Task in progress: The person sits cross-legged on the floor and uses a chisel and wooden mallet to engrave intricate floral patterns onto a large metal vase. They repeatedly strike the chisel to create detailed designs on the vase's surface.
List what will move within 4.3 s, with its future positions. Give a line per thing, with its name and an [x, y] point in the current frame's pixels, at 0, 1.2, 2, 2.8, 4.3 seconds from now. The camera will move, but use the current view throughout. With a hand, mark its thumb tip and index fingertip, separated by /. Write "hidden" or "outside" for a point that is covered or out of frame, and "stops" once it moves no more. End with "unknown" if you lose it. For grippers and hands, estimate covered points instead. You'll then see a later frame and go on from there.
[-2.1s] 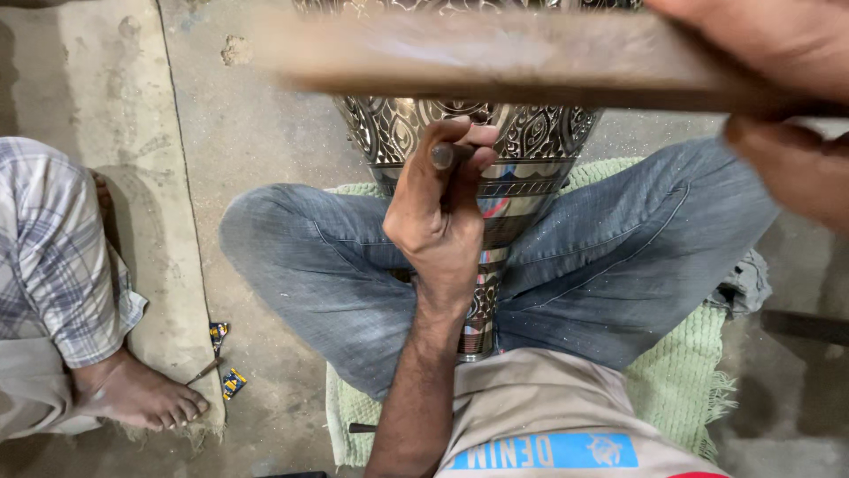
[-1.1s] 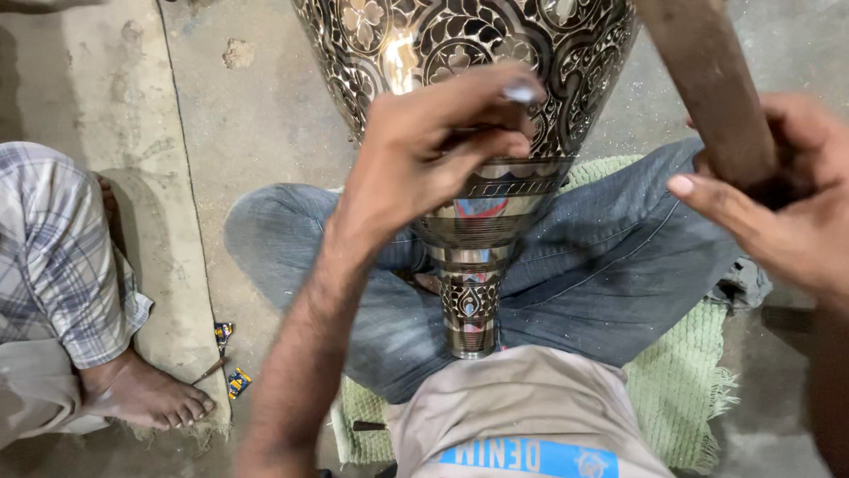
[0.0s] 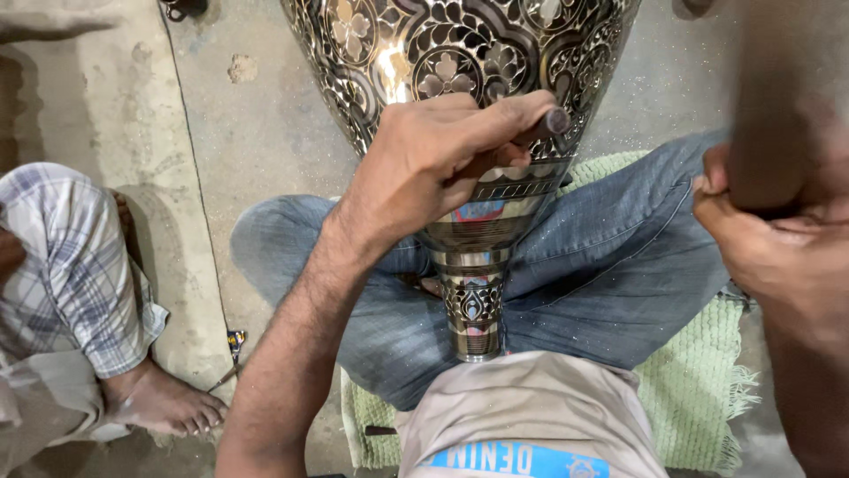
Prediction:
wooden mallet stick: [772, 106] [638, 108] [775, 93] [635, 98] [794, 101]
metal chisel: [548, 126] hidden [585, 56] [594, 110] [607, 107]
left hand: [476, 166]/[542, 92] [509, 150]/[553, 123] [552, 106]/[582, 37] [536, 137]/[596, 78] [555, 132]/[594, 87]
right hand: [708, 196]/[745, 117] [713, 194]/[715, 114] [689, 193]/[737, 142] [674, 178]/[699, 148] [702, 150]/[716, 133]

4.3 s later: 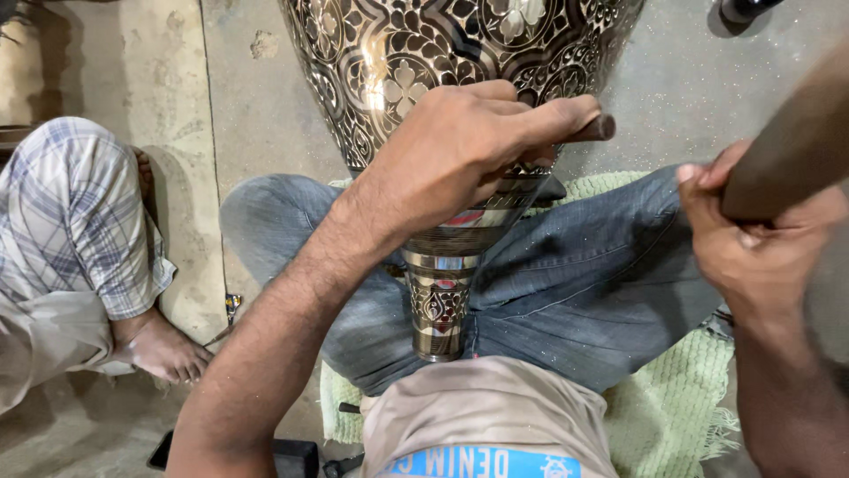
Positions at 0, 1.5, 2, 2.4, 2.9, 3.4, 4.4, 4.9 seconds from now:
wooden mallet stick: [799, 146] [733, 164] [768, 179] [706, 197] [685, 149] [605, 165] [716, 189] [711, 84]
metal chisel: [590, 130] [584, 152] [586, 157] [587, 160] [596, 148] [575, 179] [556, 109] [551, 120]
left hand: [538, 148]/[578, 109] [541, 165]/[593, 130] [549, 171]/[601, 141] [552, 161]/[603, 145] [542, 164]/[610, 126] [554, 186]/[592, 170] [534, 145]/[559, 84] [495, 154]/[547, 90]
right hand: [695, 185]/[712, 169] [617, 224]/[636, 221] [621, 226]/[642, 227] [625, 208]/[648, 208] [615, 224]/[640, 208] [573, 252]/[597, 240] [638, 244]/[676, 232] [692, 188]/[722, 173]

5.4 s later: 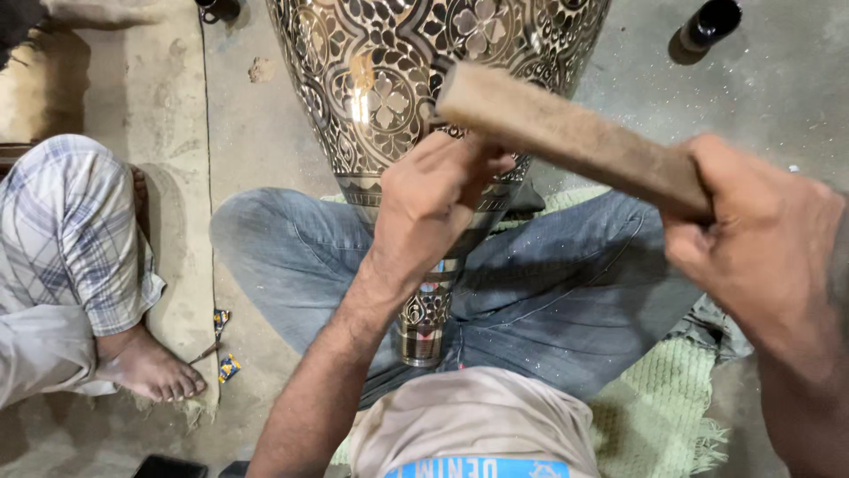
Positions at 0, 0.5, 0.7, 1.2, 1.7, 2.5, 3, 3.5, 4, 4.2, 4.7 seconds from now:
wooden mallet stick: [577, 139] [570, 124] [564, 148] [567, 148] [624, 132] [597, 148] [619, 202] [610, 233] [557, 228] [701, 257] [615, 231]
metal chisel: [517, 143] [518, 152] [519, 151] [519, 148] [519, 146] [532, 144] [560, 170] [559, 194] [562, 194] stops
left hand: [483, 171]/[500, 139] [494, 169]/[510, 126] [494, 167]/[506, 142] [490, 174]/[508, 125] [498, 167]/[511, 133] [491, 169]/[528, 124] [547, 180]/[579, 166] [535, 196]/[575, 188] [539, 189]/[573, 184] [541, 195]/[568, 177] [539, 202]/[565, 183]
right hand: [669, 201]/[672, 165] [658, 161]/[660, 153] [657, 179]/[659, 160] [670, 183]/[673, 148] [665, 171]/[671, 151] [634, 189]/[649, 185] [576, 270]/[580, 240] [540, 283]/[560, 263] [531, 292]/[546, 276] [558, 283]/[577, 270] [543, 293]/[565, 282]

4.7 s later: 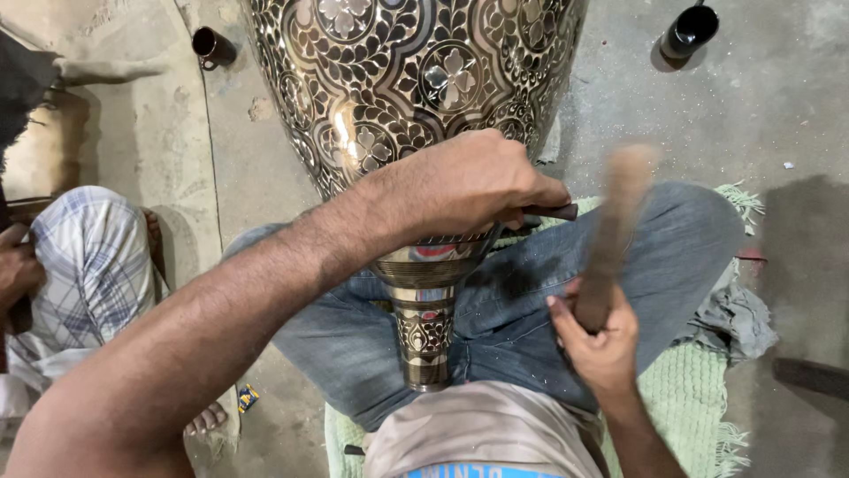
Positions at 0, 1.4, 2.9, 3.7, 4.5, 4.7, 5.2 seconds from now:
wooden mallet stick: [610, 242] [784, 269] [695, 144] [515, 36] [390, 117] [382, 123] [378, 142]
metal chisel: [553, 210] [192, 264] [232, 238] [349, 152] hidden hidden hidden
left hand: [530, 224]/[554, 205] [222, 262]/[205, 247] [256, 246]/[239, 226] [367, 165]/[347, 127] [375, 179]/[373, 150] [370, 184]/[372, 151] [373, 192]/[372, 158]
right hand: [545, 307]/[566, 295] [674, 261]/[697, 252] [635, 249]/[650, 227] [625, 16]/outside [487, 81]/[450, 48] [486, 88]/[447, 54] [499, 88]/[461, 58]

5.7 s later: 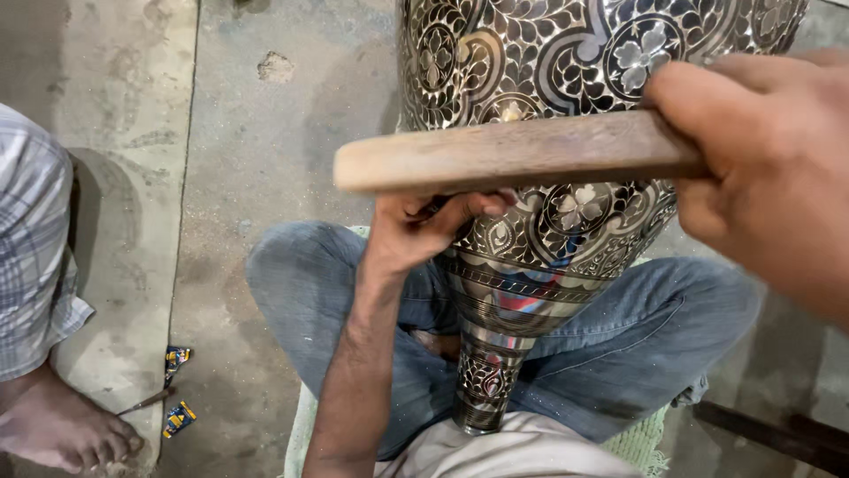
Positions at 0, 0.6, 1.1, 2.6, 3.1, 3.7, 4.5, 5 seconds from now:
wooden mallet stick: [520, 151] [491, 136] [507, 114] [574, 113] [482, 129] [470, 171] [542, 148] [448, 147]
metal chisel: hidden [481, 183] [480, 179] [471, 191] [460, 189] [466, 194] [475, 202] [467, 204]
left hand: [480, 213]/[487, 176] [489, 199]/[502, 186] [486, 202]/[500, 186] [492, 201]/[490, 165] [485, 204]/[484, 183] [477, 207]/[481, 194] [487, 212]/[497, 204] [487, 217]/[493, 203]
right hand: [713, 144]/[666, 112] [698, 159]/[661, 114] [705, 148]/[670, 107] [696, 156]/[615, 68] [671, 180]/[590, 86] [662, 175]/[571, 97] [686, 179]/[614, 93] [678, 227]/[624, 127]

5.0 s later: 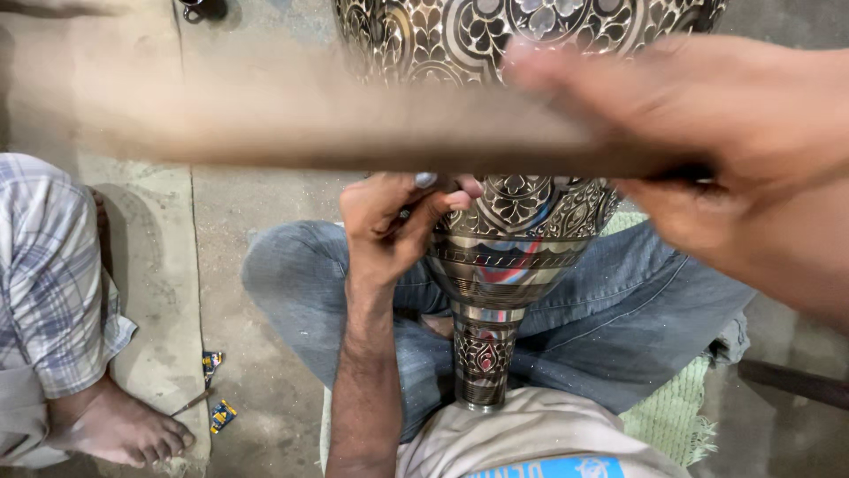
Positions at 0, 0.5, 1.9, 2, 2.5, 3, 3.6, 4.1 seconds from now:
wooden mallet stick: [371, 126] [370, 144] [418, 168] [322, 144] [305, 184] [333, 103] [613, 124] [566, 120]
metal chisel: [432, 182] hidden hidden hidden hidden [417, 182] [471, 186] [454, 187]
left hand: [456, 192]/[457, 176] [439, 197]/[443, 181] [432, 199]/[437, 185] [429, 198]/[433, 186] [422, 198]/[425, 180] [438, 197]/[442, 184] [477, 201]/[480, 165] [471, 200]/[474, 179]
right hand: [632, 171]/[538, 73] [637, 169]/[537, 84] [596, 173]/[484, 110] [584, 186]/[484, 105] [553, 173]/[447, 100] [594, 178]/[511, 60] [662, 213]/[695, 128] [651, 221]/[628, 115]

